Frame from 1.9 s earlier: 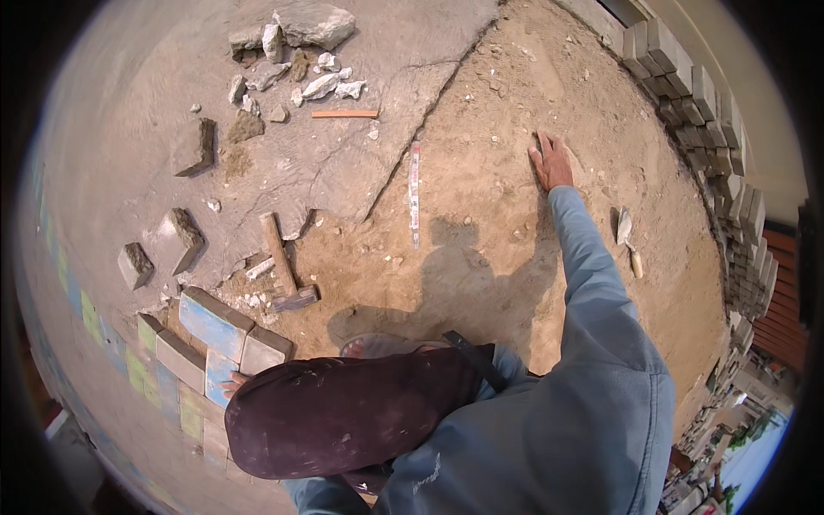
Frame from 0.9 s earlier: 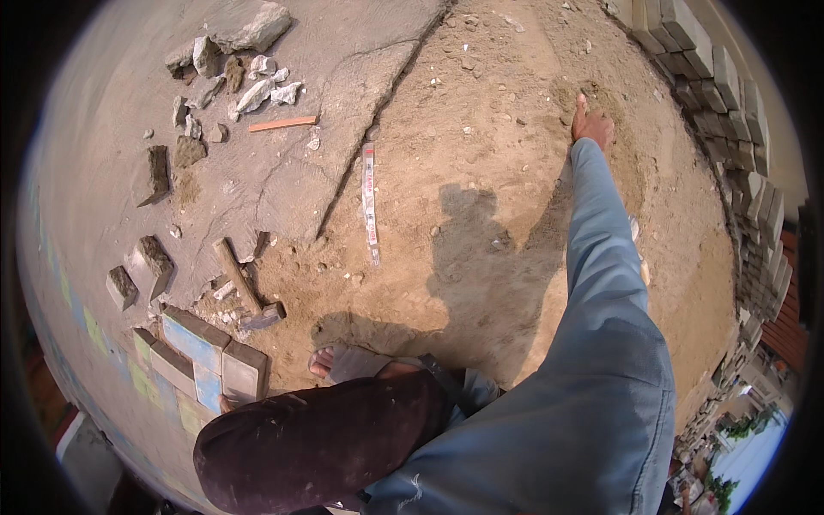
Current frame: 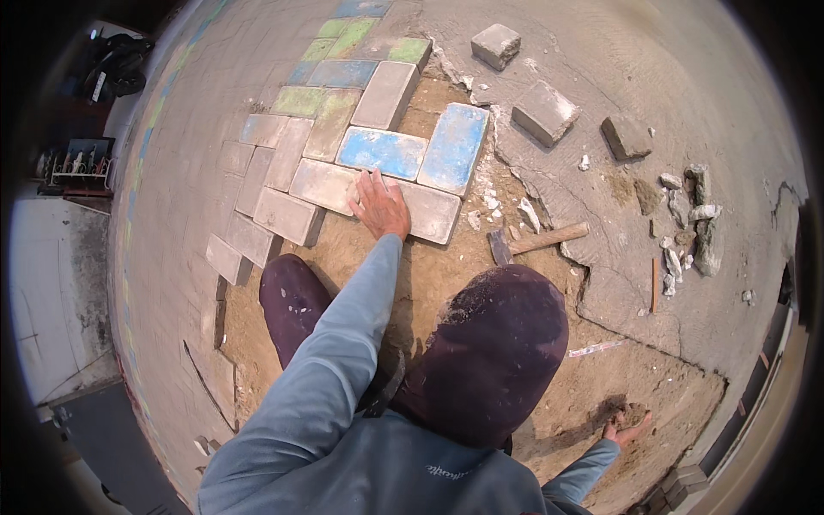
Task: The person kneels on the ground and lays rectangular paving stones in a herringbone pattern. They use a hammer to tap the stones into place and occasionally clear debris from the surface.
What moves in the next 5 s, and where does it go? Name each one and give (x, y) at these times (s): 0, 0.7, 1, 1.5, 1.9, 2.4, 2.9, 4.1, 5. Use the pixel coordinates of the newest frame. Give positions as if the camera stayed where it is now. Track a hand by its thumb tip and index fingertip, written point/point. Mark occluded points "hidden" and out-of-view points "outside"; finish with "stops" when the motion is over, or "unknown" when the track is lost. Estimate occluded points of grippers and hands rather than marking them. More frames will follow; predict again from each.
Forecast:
left hand: (392, 184)/(374, 170) (402, 195)/(382, 178) stops
right hand: (648, 412)/(642, 404) (434, 76)/(423, 83) (433, 113)/(439, 96) (446, 75)/(447, 76) (537, 129)/(540, 132) (462, 70)/(464, 62) (434, 79)/(438, 79) (446, 107)/(442, 108) (417, 127)/(418, 127)

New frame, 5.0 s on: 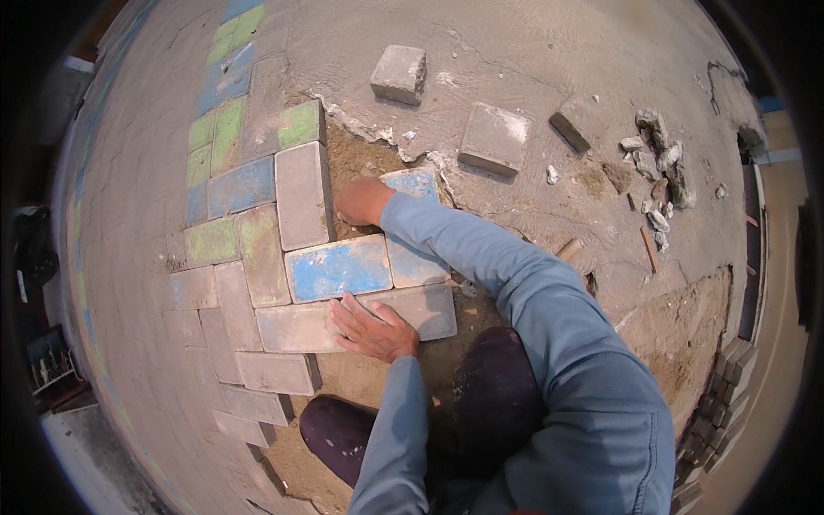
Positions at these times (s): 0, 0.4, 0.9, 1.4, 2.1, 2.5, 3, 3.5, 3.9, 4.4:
angled gray paver piece with white patch: (493, 139) (493, 139) (475, 137) (350, 178) (358, 174) (511, 119) stops
brownish square half paver: (577, 125) (577, 125) (577, 125) (577, 125) (577, 125) (577, 125) (591, 160) (604, 158) (564, 169) (500, 191)
right hand: (350, 210)/(349, 207) (428, 140)/(430, 102) (474, 156)/(485, 89) (354, 212)/(357, 138) (367, 211)/(369, 134) (545, 105)/(570, 64) (599, 142)/(601, 124) (625, 142)/(624, 137) (555, 178)/(571, 140) (503, 214)/(523, 138)

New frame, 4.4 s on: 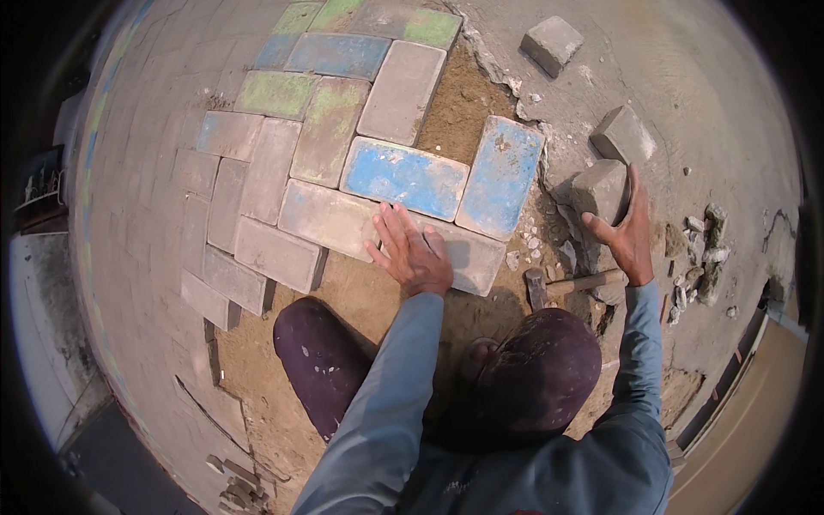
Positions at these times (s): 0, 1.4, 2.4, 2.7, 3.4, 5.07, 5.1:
hammer with wooden handle: (566, 286) (566, 286) (566, 286) (564, 291) (473, 143) hidden hidden
brownish square half paver: (600, 192) (440, 125) (451, 129) stops
right hand: (585, 212)/(632, 162) (407, 117)/(434, 85) (529, 193)/(526, 177) (566, 303)/(566, 284) (469, 153)/(492, 146) (529, 52)/(558, 18) (528, 52)/(557, 19)

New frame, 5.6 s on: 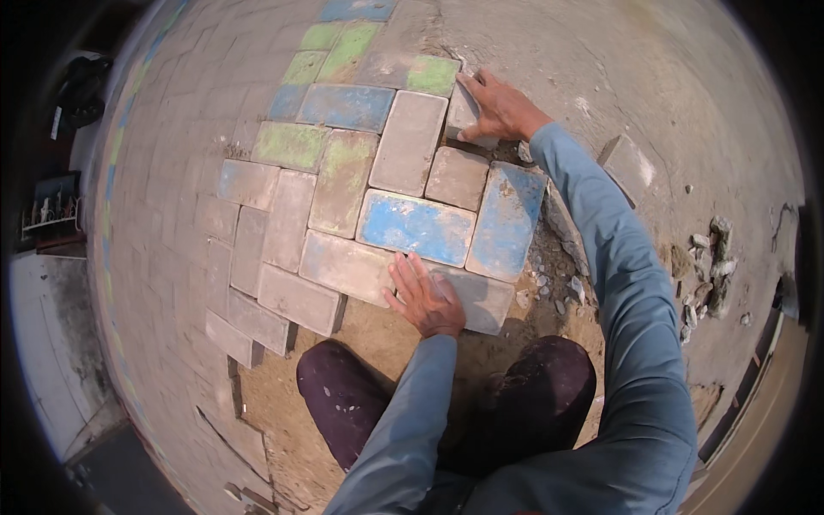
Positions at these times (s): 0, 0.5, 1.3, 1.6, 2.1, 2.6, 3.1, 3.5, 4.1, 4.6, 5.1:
hammer with wooden handle: hidden (651, 266) (629, 249) (625, 257) (504, 118) (484, 105) (494, 105) (497, 127) (572, 287) (556, 273) (542, 211)
right hand: (464, 136)/(462, 76) (454, 143)/(460, 85) (623, 247)/(634, 229) (622, 270)/(633, 269) (503, 118)/(525, 128) (490, 122)/(513, 125) (494, 123)/(518, 129) (495, 129)/(517, 132) (572, 276)/(555, 291) (545, 259)/(537, 274) (543, 224)/(555, 216)

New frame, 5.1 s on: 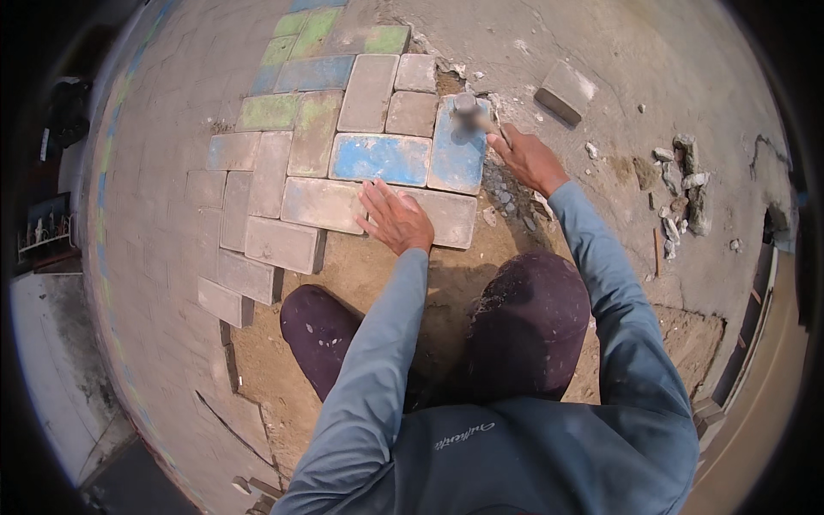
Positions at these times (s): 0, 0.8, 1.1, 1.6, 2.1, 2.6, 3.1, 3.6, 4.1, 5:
hammer with wooden handle: (485, 125) (463, 270) (444, 263) (414, 260) (377, 253) (364, 254) (323, 284) (323, 282) (321, 283) (288, 313)
left hand: (403, 194)/(376, 179) (400, 250)/(393, 223) (387, 256)/(390, 222) (251, 337)/(236, 316) (243, 375)/(227, 356) (237, 381)/(222, 363) (237, 389)/(224, 373) (236, 387)/(221, 369) (237, 387)/(222, 368) (233, 403)/(218, 383)
right hand: (495, 145)/(508, 140) (466, 287)/(484, 271) (448, 274)/(463, 255) (422, 265)/(438, 250) (384, 272)/(394, 253) (373, 265)/(382, 247) (330, 291)/(333, 272) (332, 285)/(336, 264) (331, 292)/(333, 271) (306, 320)/(299, 303)

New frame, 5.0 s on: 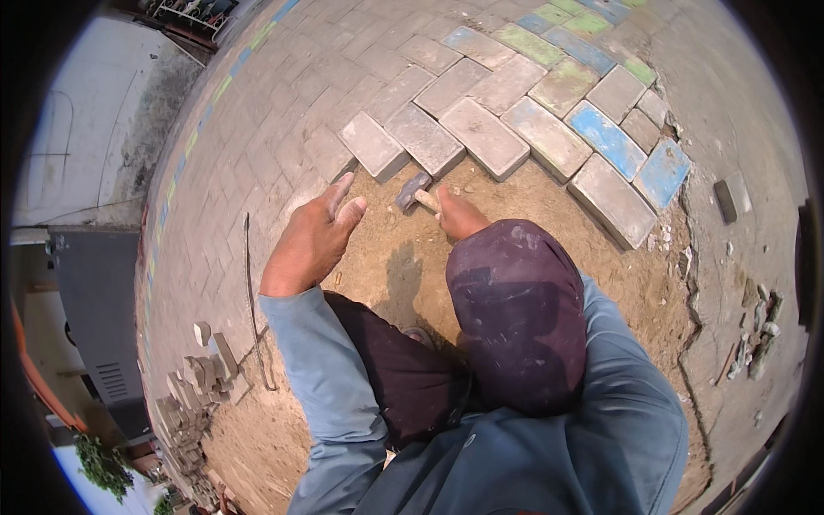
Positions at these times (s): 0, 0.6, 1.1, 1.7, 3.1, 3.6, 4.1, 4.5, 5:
hammer with wooden handle: (427, 201) (439, 201) (412, 156) (368, 187) (424, 215) (473, 197) (695, 148) (726, 231) (744, 268)
left hand: (364, 200)/(348, 180) (356, 197)/(341, 177) (393, 295)/(383, 259) (290, 350)/(289, 312) (305, 332)/(321, 302) (337, 349)/(350, 325) (404, 336)/(400, 316) (487, 351)/(460, 324) (509, 253)/(484, 231)
right hand: (439, 218)/(445, 200) (449, 219)/(450, 200) (440, 161)/(438, 145) (381, 199)/(384, 180) (448, 218)/(463, 204) (489, 199)/(510, 186) (692, 154)/(705, 158) (722, 240)/(730, 244) (737, 416)/(743, 412)

